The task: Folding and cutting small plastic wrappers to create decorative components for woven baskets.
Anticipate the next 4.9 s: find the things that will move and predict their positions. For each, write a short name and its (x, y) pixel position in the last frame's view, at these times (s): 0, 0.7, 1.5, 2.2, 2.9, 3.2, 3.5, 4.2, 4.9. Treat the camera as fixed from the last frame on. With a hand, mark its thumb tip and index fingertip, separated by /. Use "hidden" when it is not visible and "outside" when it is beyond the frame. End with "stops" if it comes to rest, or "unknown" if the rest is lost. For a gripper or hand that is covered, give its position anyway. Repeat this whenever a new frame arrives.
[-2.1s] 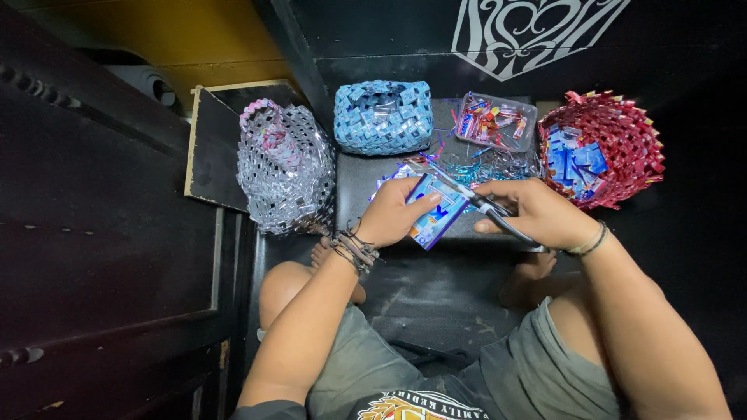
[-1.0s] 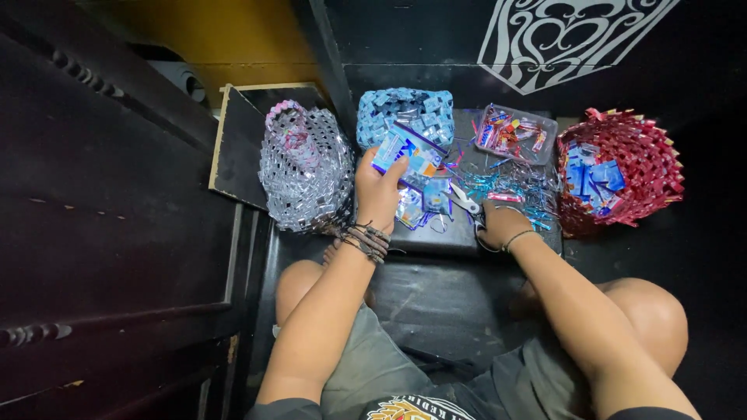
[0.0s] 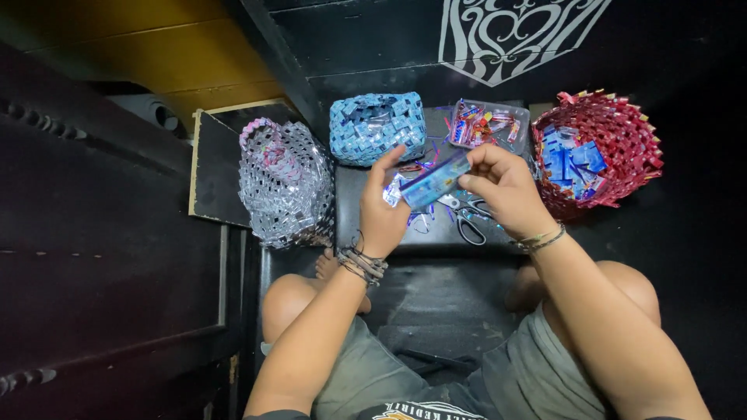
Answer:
blue plastic wrapper: (437, 180) (408, 172) (389, 155) (385, 160) (396, 172) stops
black-handled scissors: (462, 213) (462, 213) (460, 203) (485, 199) (467, 203) stops
left hand: (429, 187)/(402, 148) (410, 175)/(411, 175) (394, 160)/(393, 158) (391, 159)/(390, 171) (401, 172)/(400, 186) (400, 172)/(399, 186) (401, 173)/(400, 190) stops
right hand: (459, 181)/(461, 167) (464, 181)/(464, 169) (475, 220)/(479, 197) (481, 217)/(481, 181) (468, 232)/(461, 196) stops

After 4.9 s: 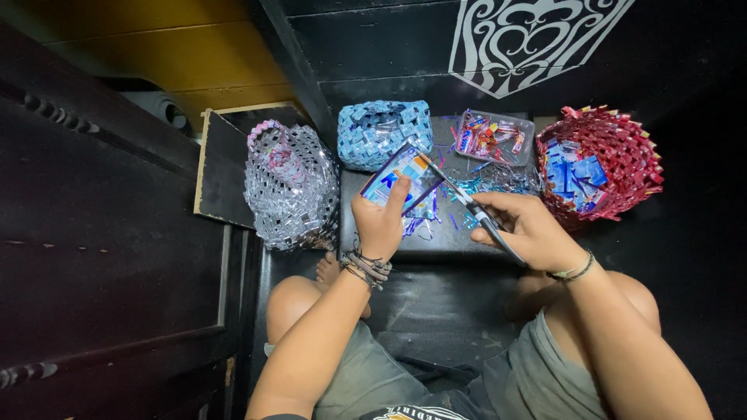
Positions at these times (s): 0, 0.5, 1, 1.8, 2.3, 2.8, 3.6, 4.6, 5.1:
blue plastic wrapper: (403, 181) (409, 184) (413, 187) (417, 189) (419, 191) (423, 192) (423, 195) (410, 157) (420, 159)
black-handled scissors: (476, 210) (476, 210) (475, 209) (476, 207) (476, 207) (476, 207) (477, 207) (460, 219) (463, 226)
left hand: (407, 178)/(407, 200) (415, 183)/(411, 206) (420, 188)/(415, 207) (427, 188)/(419, 208) (428, 190)/(420, 209) (429, 193)/(423, 207) (433, 194)/(422, 212) (406, 163)/(412, 180) (417, 164)/(420, 178)
right hand: (474, 235)/(469, 204) (471, 234)/(467, 200) (471, 233)/(466, 200) (474, 232)/(468, 198) (472, 232)/(469, 198) (469, 230)/(467, 197) (471, 230)/(469, 197) (464, 243)/(473, 211) (485, 144)/(473, 130)

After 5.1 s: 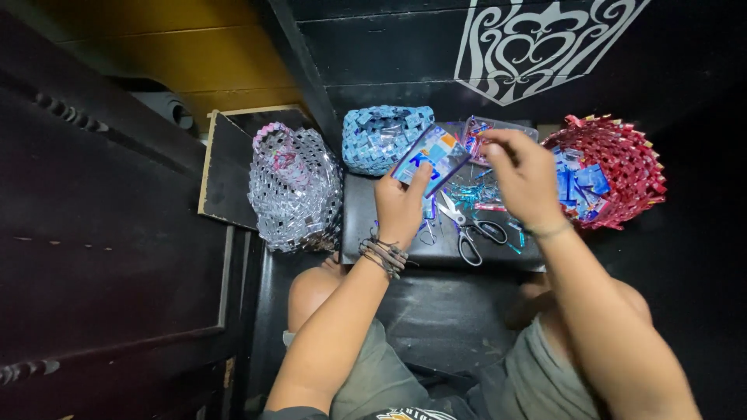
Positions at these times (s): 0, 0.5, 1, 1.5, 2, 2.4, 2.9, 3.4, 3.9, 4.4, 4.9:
blue plastic wrapper: (431, 161) (454, 170) (454, 163) (448, 164) (451, 166) (461, 176) (453, 175) (455, 177) (459, 182) (479, 165) (478, 161)
left hand: (428, 165)/(430, 179) (450, 171)/(445, 195) (452, 167)/(449, 194) (448, 166)/(445, 193) (450, 167)/(449, 190) (467, 177)/(457, 205) (436, 173)/(450, 184) (425, 176)/(449, 173) (427, 174)/(448, 197) (441, 174)/(446, 170) (444, 173)/(439, 162)
right hand: (495, 147)/(483, 134) (491, 167)/(482, 148) (483, 165)/(484, 141) (469, 174)/(477, 140) (474, 175)/(479, 146) (490, 170)/(496, 161) (482, 173)/(484, 165) (485, 170)/(484, 167) (465, 195)/(459, 197) (487, 170)/(480, 181) (496, 160)/(476, 172)

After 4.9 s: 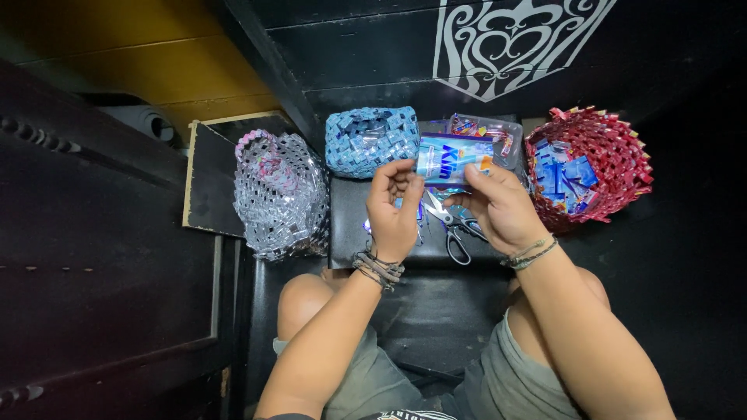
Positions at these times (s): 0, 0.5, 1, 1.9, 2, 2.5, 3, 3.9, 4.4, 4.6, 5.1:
blue plastic wrapper: (453, 161) (440, 185) (441, 190) (448, 180) (464, 169) (446, 197) (437, 223) (450, 215) (441, 197) stops
left hand: (420, 175)/(415, 164) (428, 200)/(443, 199) (427, 211)/(442, 200) (419, 198)/(452, 168) (408, 196)/(435, 166) (432, 216)/(435, 187) (441, 215)/(441, 209) (442, 210)/(442, 206) (432, 202)/(429, 193) (431, 197)/(428, 192) (412, 197)/(424, 195)
right hand: (471, 160)/(452, 172) (452, 191)/(449, 205) (446, 216)/(450, 231) (473, 182)/(462, 193) (491, 174)/(476, 182) (464, 194)/(461, 209) (441, 241)/(458, 261) (458, 216)/(460, 202) (449, 203)/(448, 192) (451, 203)/(448, 194) (460, 195)/(452, 185)

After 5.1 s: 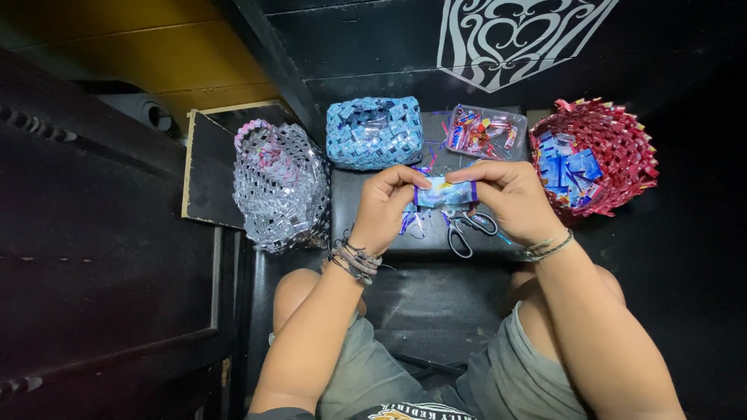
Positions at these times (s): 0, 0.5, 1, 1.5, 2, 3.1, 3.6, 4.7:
left hand: (415, 189)/(427, 186) (434, 189)/(439, 186) (439, 194)/(434, 188) (434, 186)/(438, 195) (440, 195)/(432, 192) (434, 189)/(429, 186) (428, 183)/(429, 188) (430, 183)/(435, 191)
right hand: (464, 187)/(456, 177) (470, 192)/(448, 194) (450, 181)/(445, 176) (449, 186)/(447, 185) (456, 177)/(453, 181) (452, 187)/(448, 167) (452, 184)/(448, 167) (446, 179)/(449, 184)

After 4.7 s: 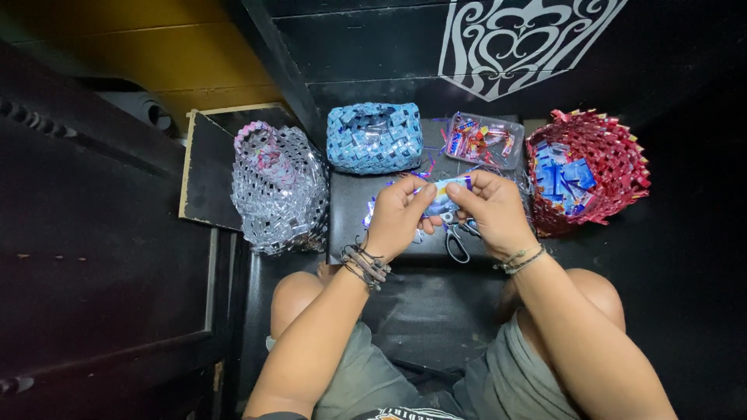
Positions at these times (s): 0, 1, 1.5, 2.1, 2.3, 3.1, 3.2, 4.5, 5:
blue plastic wrapper: (445, 195) (448, 194) (452, 201) (456, 201) (459, 202) (461, 206) (452, 204) (439, 198) (435, 192)
left hand: (433, 188)/(437, 195) (439, 199)/(438, 198) (430, 185)/(450, 219) (443, 201)/(439, 225) (441, 198)/(443, 224) (442, 201)/(443, 229) (431, 196)/(437, 221) (436, 192)/(439, 190) (426, 186)/(426, 188)
right hand: (449, 184)/(451, 189) (444, 187)/(449, 193) (446, 183)/(450, 189) (465, 174)/(463, 195) (471, 171)/(465, 194) (475, 174)/(468, 193) (485, 170)/(469, 181) (445, 196)/(445, 191) (449, 189)/(453, 185)

